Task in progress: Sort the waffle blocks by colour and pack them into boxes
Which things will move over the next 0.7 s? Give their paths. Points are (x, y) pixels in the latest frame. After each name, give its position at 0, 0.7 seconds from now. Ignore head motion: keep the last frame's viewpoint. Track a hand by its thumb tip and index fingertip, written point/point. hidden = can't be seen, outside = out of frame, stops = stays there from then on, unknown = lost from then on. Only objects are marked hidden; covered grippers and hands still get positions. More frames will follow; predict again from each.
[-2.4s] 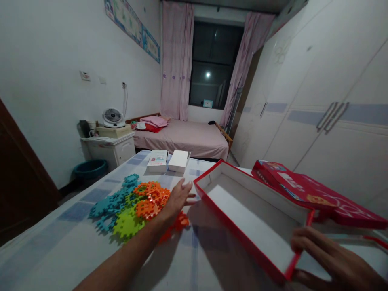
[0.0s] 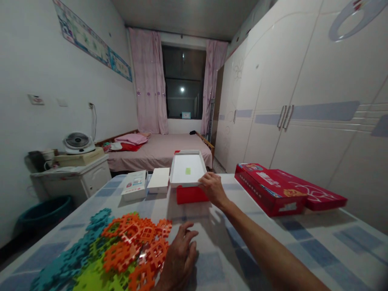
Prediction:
right hand: (199, 184)/(198, 183) (268, 194)/(269, 191)

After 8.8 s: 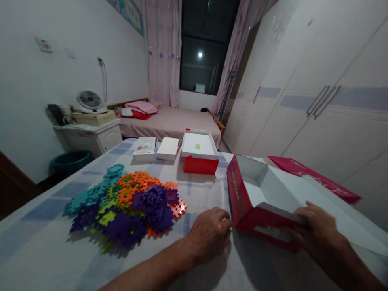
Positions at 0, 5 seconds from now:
left hand: (226, 231)/(231, 230) (196, 238)/(191, 213)

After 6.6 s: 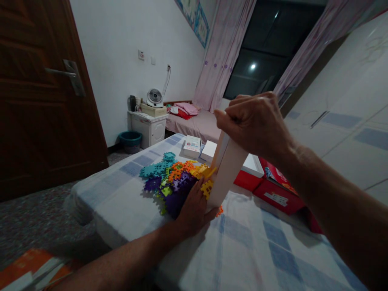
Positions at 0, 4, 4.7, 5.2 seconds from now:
shallow tan cardboard tray: (227, 166) (371, 242) (371, 237) (371, 237)
bunch of yellow waffle blocks: (204, 176) (209, 195) stops
bunch of purple waffle blocks: (177, 196) (177, 196) (177, 196) (191, 198)
bunch of lime green waffle blocks: (166, 188) (166, 188) (166, 188) (182, 193)
left hand: (218, 208)/(213, 188) (250, 246)/(257, 252) (155, 177)/(145, 166) (191, 201)/(179, 176)
right hand: (213, 108)/(243, 126) (369, 267)/outside (255, 234)/(253, 215) (223, 242)/(228, 210)

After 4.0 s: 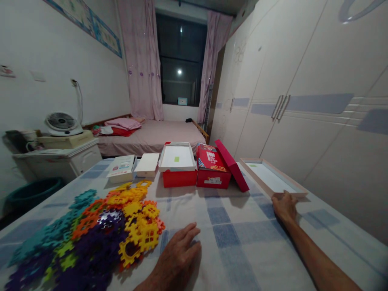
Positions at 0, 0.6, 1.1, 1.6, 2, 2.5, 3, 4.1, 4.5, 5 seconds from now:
bunch of yellow waffle blocks: (138, 220) (138, 220) (138, 220) (169, 223) (189, 233) (180, 220) (183, 216) (196, 229) (195, 227) (198, 224)
bunch of purple waffle blocks: (85, 255) (85, 255) (99, 248) (153, 227) (156, 231) (166, 268) stops
bunch of orange waffle blocks: (91, 217) (91, 217) (91, 217) (122, 206) (127, 205) (141, 203) (155, 213) (172, 220) stops
bunch of lime green waffle blocks: (65, 255) (65, 255) (84, 251) (105, 246) (112, 251) stops
left hand: (192, 248)/(200, 248) (38, 250)/(19, 241) (115, 245)/(88, 223) (166, 227)/(164, 211) (184, 214)/(185, 200) (143, 186)/(137, 183) (160, 196)/(156, 183) (162, 196)/(159, 182) (169, 199)/(171, 191) (134, 196)/(138, 184)
right hand: (274, 196)/(284, 192) (194, 231)/(192, 212) (169, 263)/(167, 223) (172, 254)/(171, 219) (192, 221)/(191, 207) (189, 222)/(189, 207) (189, 223)/(189, 204) (201, 207)/(201, 197) (200, 207)/(199, 197) (202, 204)/(201, 196)

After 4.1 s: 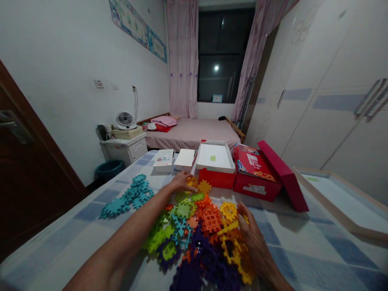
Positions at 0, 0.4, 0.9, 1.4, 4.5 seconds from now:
bunch of lime green waffle blocks: (165, 232) (165, 232) (165, 232) (165, 232) (223, 238)
bunch of teal waffle blocks: (129, 197) (129, 197) (129, 197) (143, 188) (185, 198)
left hand: (196, 193)/(193, 179) (204, 198)/(205, 190) (175, 188)/(177, 178) (151, 195)/(147, 183) (205, 223)/(213, 220)
right hand: (241, 216)/(239, 204) (239, 216)/(237, 204) (242, 214)/(239, 203) (241, 217)/(239, 205) (225, 223)/(225, 214)

